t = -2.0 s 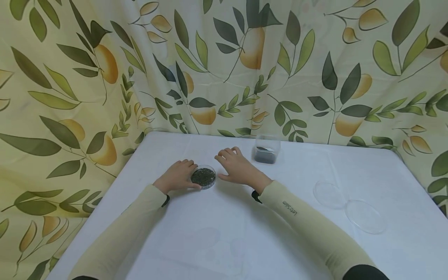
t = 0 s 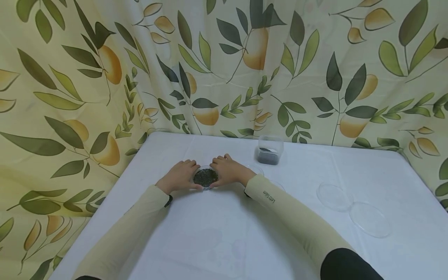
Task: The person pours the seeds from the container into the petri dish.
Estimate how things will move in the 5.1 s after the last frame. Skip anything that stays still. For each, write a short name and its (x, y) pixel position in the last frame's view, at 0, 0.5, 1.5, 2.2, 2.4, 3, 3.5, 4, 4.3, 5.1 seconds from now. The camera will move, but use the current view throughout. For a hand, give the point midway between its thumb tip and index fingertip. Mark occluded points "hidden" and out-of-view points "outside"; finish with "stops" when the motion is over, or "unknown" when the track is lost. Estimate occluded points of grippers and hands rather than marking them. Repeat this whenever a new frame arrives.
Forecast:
left hand: (210, 178) (209, 178) (190, 173) (181, 177) (180, 178) (182, 177) (181, 178) (182, 179) (183, 177) (186, 172)

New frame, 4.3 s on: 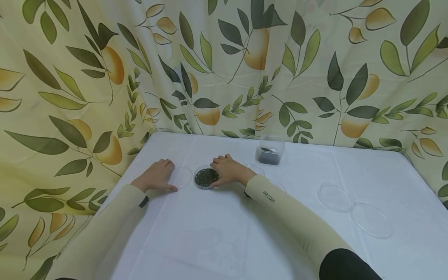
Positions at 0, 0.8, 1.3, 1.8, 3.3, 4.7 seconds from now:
clear round petri dish lid: (180, 177) (181, 175) (187, 171) (196, 170) (208, 173) (209, 173)
left hand: (184, 177) (187, 171) (196, 167) (204, 167) (217, 170) (221, 173)
right hand: (219, 177) (219, 177) (219, 176) (219, 176) (227, 179) (230, 171)

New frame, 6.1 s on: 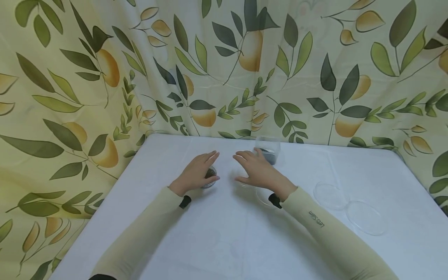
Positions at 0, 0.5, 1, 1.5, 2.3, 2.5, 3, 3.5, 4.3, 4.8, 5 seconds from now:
left hand: (227, 165) (238, 169) (246, 170) (251, 165) (256, 155) (257, 153) (260, 148) (262, 146) (266, 147) stops
right hand: (242, 168) (259, 170) (271, 174) (280, 185) (285, 192) stops

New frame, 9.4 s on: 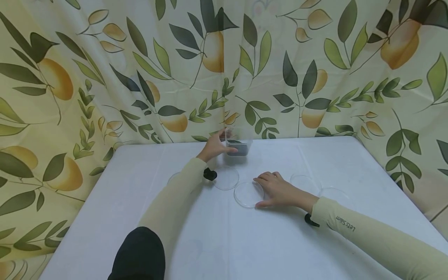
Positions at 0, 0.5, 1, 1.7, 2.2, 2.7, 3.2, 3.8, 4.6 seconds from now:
clear square plastic seed container: (238, 144) (237, 144) (234, 146) (231, 152) (230, 155) (230, 159) (231, 162) (233, 166) (235, 170)
left hand: (243, 141) (241, 141) (238, 145) (235, 152) (235, 155) (235, 158) (236, 160) (237, 164) (240, 168)

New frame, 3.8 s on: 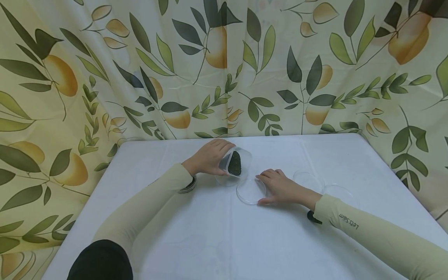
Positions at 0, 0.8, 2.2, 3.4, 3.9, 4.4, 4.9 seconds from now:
clear square plastic seed container: (235, 163) (238, 167) (240, 167) hidden (241, 168) stops

